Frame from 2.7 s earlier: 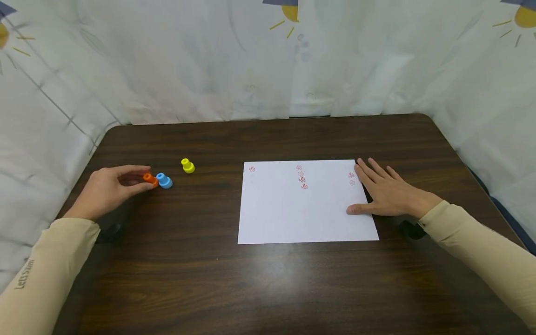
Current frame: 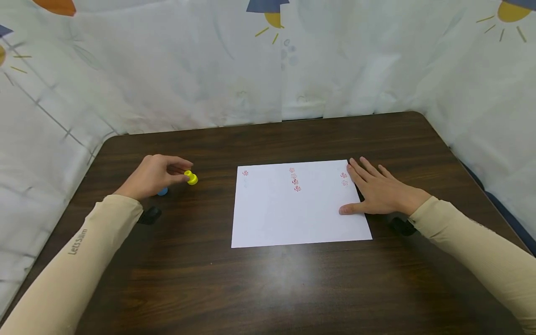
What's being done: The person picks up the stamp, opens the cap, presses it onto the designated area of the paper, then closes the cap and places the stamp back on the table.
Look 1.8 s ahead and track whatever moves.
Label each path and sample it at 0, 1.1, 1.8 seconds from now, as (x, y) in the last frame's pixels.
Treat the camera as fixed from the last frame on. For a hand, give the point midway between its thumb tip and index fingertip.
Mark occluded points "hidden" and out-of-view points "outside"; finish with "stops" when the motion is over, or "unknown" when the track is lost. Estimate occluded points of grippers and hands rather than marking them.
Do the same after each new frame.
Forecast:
yellow stamp cap: (193, 181) (202, 184) (205, 184)
left hand: (178, 172) (190, 181) (191, 181)

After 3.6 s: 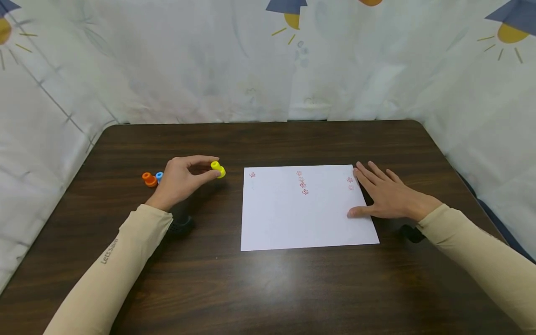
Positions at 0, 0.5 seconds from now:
right hand: (345, 191) (345, 176)

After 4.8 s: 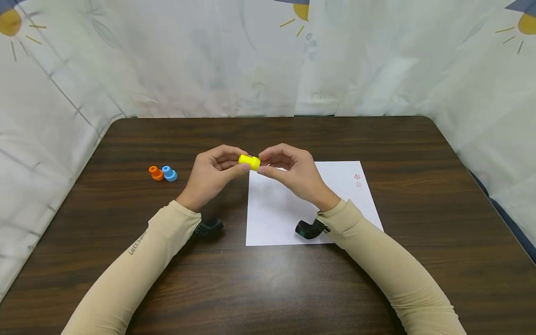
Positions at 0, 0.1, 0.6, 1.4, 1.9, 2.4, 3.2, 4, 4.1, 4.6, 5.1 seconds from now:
yellow stamp: (248, 161) (248, 161) (250, 161) (250, 161) (250, 162) (248, 159) (252, 167) (255, 175) (256, 176) (258, 182) (259, 185)
yellow stamp cap: (257, 164) (257, 164) (259, 164) (260, 164) (260, 163) (265, 158) (293, 142) (308, 135) stops
left hand: (238, 161) (239, 161) (240, 161) (241, 161) (240, 161) (238, 159) (244, 167) (247, 176) (248, 178) (250, 183) (251, 186)
right hand: (251, 166) (251, 166) (251, 167) (251, 167) (251, 167) (257, 160) (287, 144) (303, 135) stops

